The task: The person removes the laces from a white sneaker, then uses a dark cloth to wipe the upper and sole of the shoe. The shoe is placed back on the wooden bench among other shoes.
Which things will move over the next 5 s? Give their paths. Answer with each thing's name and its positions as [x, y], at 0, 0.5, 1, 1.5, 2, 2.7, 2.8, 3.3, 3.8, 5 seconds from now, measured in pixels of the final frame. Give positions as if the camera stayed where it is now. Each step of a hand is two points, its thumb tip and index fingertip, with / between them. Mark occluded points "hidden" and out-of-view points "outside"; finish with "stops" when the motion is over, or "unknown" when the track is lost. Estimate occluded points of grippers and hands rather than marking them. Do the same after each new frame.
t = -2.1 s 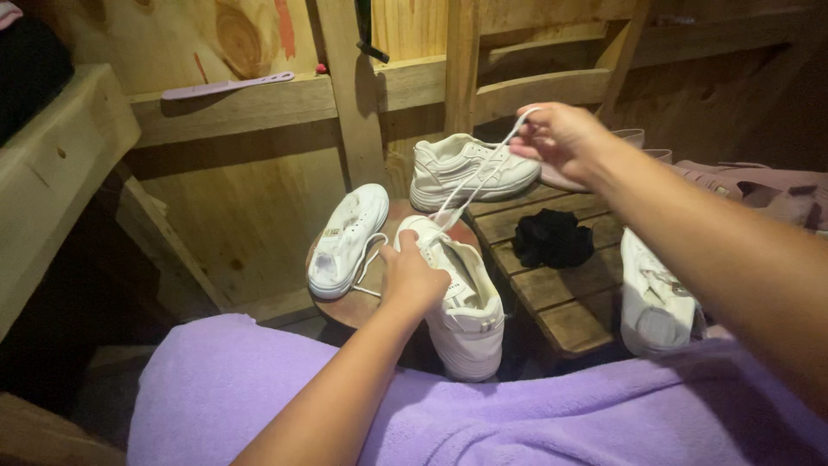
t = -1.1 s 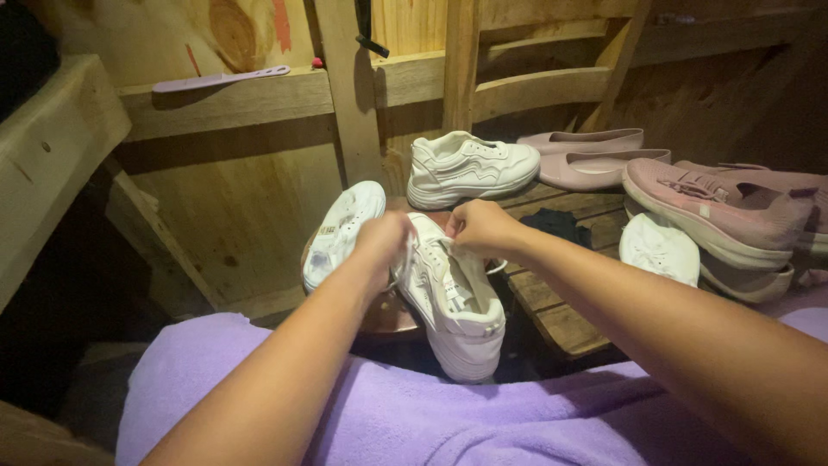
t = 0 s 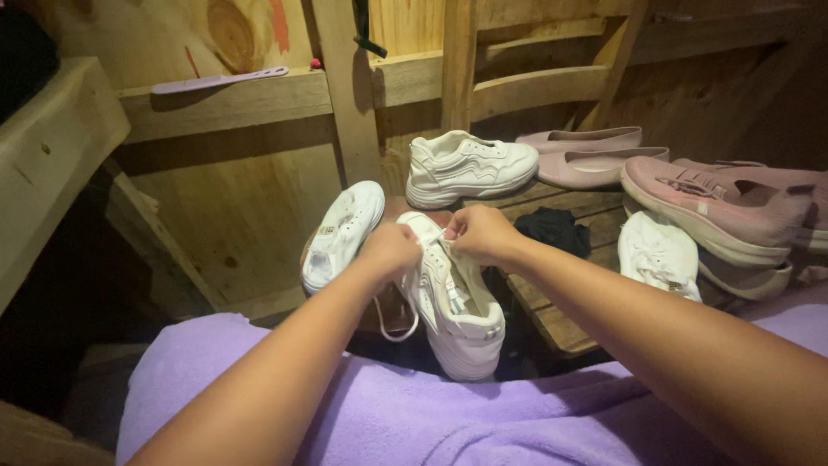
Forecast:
chunky white sneaker: [455, 300] [455, 297] [455, 296] [454, 299] [456, 297] [454, 299] [455, 300] [455, 300] [452, 297] [445, 279]
white shoelace: [413, 291] [369, 288] [406, 270] [364, 299] [356, 305] [364, 302] [362, 293] [363, 306] [359, 286] [355, 258]
left hand: [415, 248]/[414, 246] [409, 229]/[406, 242] [414, 251]/[409, 248] [419, 202]/[416, 222] [413, 246]/[401, 249] [409, 204]/[404, 217] [400, 207]/[391, 222] [435, 223]/[428, 238] [396, 176]/[395, 194] [377, 169]/[379, 192]
right hand: [456, 250]/[452, 241] [458, 248]/[453, 244] [454, 245]/[451, 241] [454, 250]/[449, 245] [456, 251]/[452, 247] [452, 254]/[450, 250] [454, 253]/[453, 248] [452, 251]/[449, 249] [454, 248]/[454, 244] [477, 164]/[476, 137]

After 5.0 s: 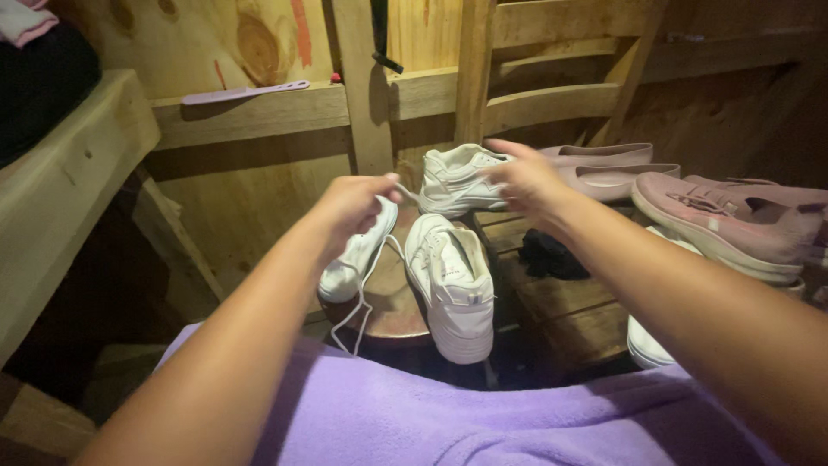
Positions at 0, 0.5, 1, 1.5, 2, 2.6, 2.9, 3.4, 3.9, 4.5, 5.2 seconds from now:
white shoelace: [369, 265] [428, 185] [426, 237] [510, 183] [437, 214] [448, 156] [493, 218] [454, 222] [444, 222] [450, 222] [427, 194]
left hand: [392, 180]/[393, 201] [411, 203]/[405, 221] [450, 203]/[443, 216] [420, 183]/[417, 194] [443, 193]/[440, 203] [402, 223]/[400, 229] [413, 191]/[399, 221] [448, 195]/[457, 223] [450, 190]/[451, 211] [443, 193]/[440, 219] [354, 176]/[360, 179]
right hand: [490, 177]/[490, 150] [510, 161]/[519, 170] [438, 226]/[428, 225] [549, 154]/[544, 164] [427, 215]/[417, 198] [484, 150]/[476, 156] [483, 185]/[487, 170] [456, 180]/[442, 185] [448, 192]/[433, 182] [431, 180]/[428, 211] [473, 205]/[472, 212]

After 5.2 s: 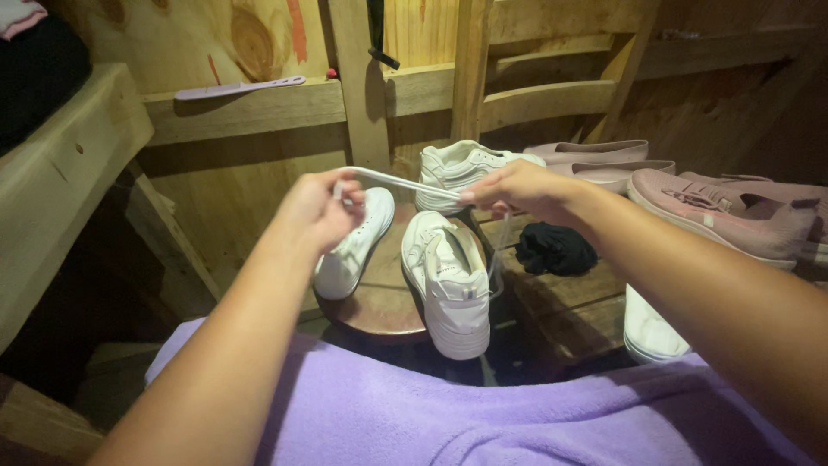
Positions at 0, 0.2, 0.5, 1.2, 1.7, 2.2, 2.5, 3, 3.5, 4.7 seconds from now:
white shoelace: [420, 188] [421, 187] [417, 186] [418, 198] [428, 191] [417, 203] [414, 201] [412, 201] [400, 197] [468, 216]
left hand: [346, 170]/[352, 173] [299, 179]/[304, 174] [266, 176]/[273, 166] [273, 200]/[279, 187] [413, 185]/[426, 177] [414, 196]/[422, 191] [411, 195]/[422, 190] [367, 168]/[377, 180] [429, 162]/[421, 169] [374, 212]/[374, 203]
right hand: [467, 199]/[465, 205] [501, 200]/[502, 198] [540, 193]/[546, 188] [566, 173]/[560, 171] [434, 174]/[432, 170] [416, 216]/[419, 200] [415, 214]/[416, 199] [429, 196]/[426, 192] [471, 144]/[463, 153] [524, 205]/[525, 207]

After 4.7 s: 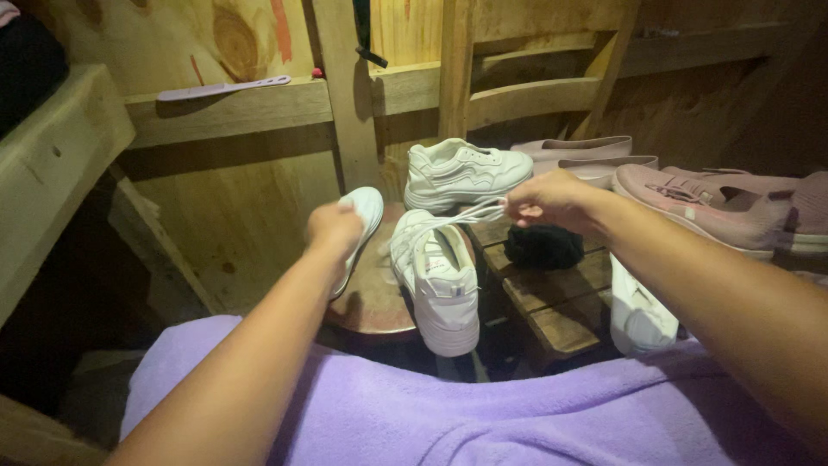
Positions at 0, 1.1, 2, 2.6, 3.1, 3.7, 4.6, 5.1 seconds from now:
chunky white sneaker: [439, 281] [439, 281] [439, 281] [436, 285] [437, 287] [439, 284] [466, 207] [476, 210]
white shoelace: [455, 217] [399, 206] [410, 199] [450, 230] [451, 256] hidden hidden hidden
left hand: [362, 216]/[361, 207] [357, 157]/[373, 165] [377, 182]/[377, 175] [420, 239]/[421, 226] [420, 256]/[413, 249] [415, 255]/[413, 244] [413, 216]/[410, 221] [435, 236]/[420, 191]
right hand: [510, 206]/[511, 208] [432, 213]/[428, 215] [434, 189]/[420, 186] [469, 187]/[454, 189] [449, 242]/[445, 239] [447, 250]/[463, 253] [478, 189]/[473, 184] [496, 197]/[495, 200]

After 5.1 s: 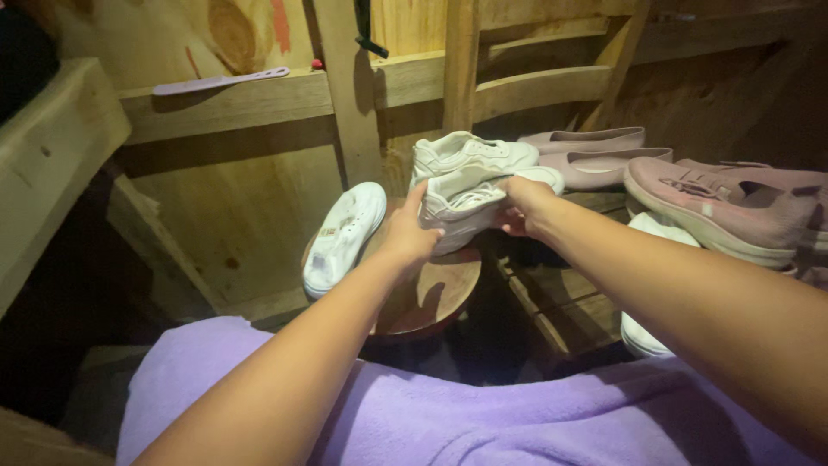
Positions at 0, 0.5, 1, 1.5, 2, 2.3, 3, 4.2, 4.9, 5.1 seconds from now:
chunky white sneaker: [481, 207] [495, 204] [506, 196] [524, 207] [531, 203] [530, 200] [515, 203] stops
black cloth: [530, 250] [552, 245] [569, 260] [576, 261] [576, 263] [567, 264] stops
white canvas shoe: [657, 278] [657, 278] [657, 278] [657, 278] [657, 278] [657, 278] [690, 301] [664, 329] [421, 280] [414, 288]
left hand: [438, 234]/[423, 187] [445, 213]/[438, 201] [460, 202]/[449, 198] [471, 189]/[472, 182] [470, 194]/[464, 176] [485, 210]/[496, 212] [511, 221]/[516, 221] [515, 209]/[520, 223] [407, 218]/[404, 209] [403, 231]/[407, 222]
right hand: [501, 192]/[500, 196] [518, 238]/[555, 208] [552, 245]/[553, 228] [563, 257]/[566, 236] [545, 260]/[564, 237] [577, 214]/[593, 202] [622, 262]/[632, 258] [549, 210]/[568, 205] [430, 221]/[428, 211] [437, 236]/[437, 230]

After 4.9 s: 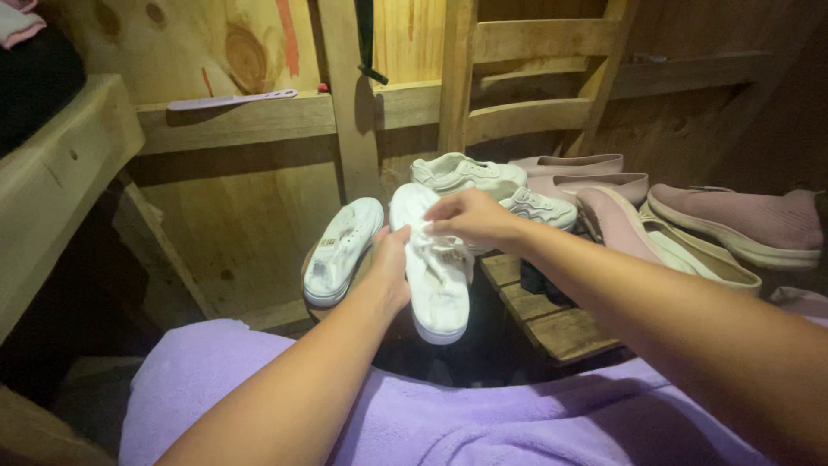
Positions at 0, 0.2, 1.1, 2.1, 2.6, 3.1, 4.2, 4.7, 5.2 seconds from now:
black cloth: [543, 282] [543, 282] [543, 282] [543, 282] [543, 282] [543, 282] [557, 270] [508, 259] [465, 250]
white canvas shoe: [431, 264] [426, 276] [417, 288] [418, 290] [418, 289] [419, 288] [416, 289] [417, 288] [407, 260]
left hand: [408, 228]/[404, 220] [403, 241]/[406, 233] [408, 288]/[404, 269] [399, 261]/[402, 263] [425, 279]/[418, 279] [434, 331]/[416, 313] [418, 299]/[424, 298] [423, 315]/[425, 312] [400, 232]/[412, 237]
right hand: [429, 230]/[428, 222] [436, 245]/[435, 241] [430, 289]/[437, 280] [445, 293]/[445, 300] [439, 293]/[444, 305] [440, 298]/[446, 308] [523, 281]/[534, 253] [510, 268]/[504, 245] [471, 249]/[457, 229]

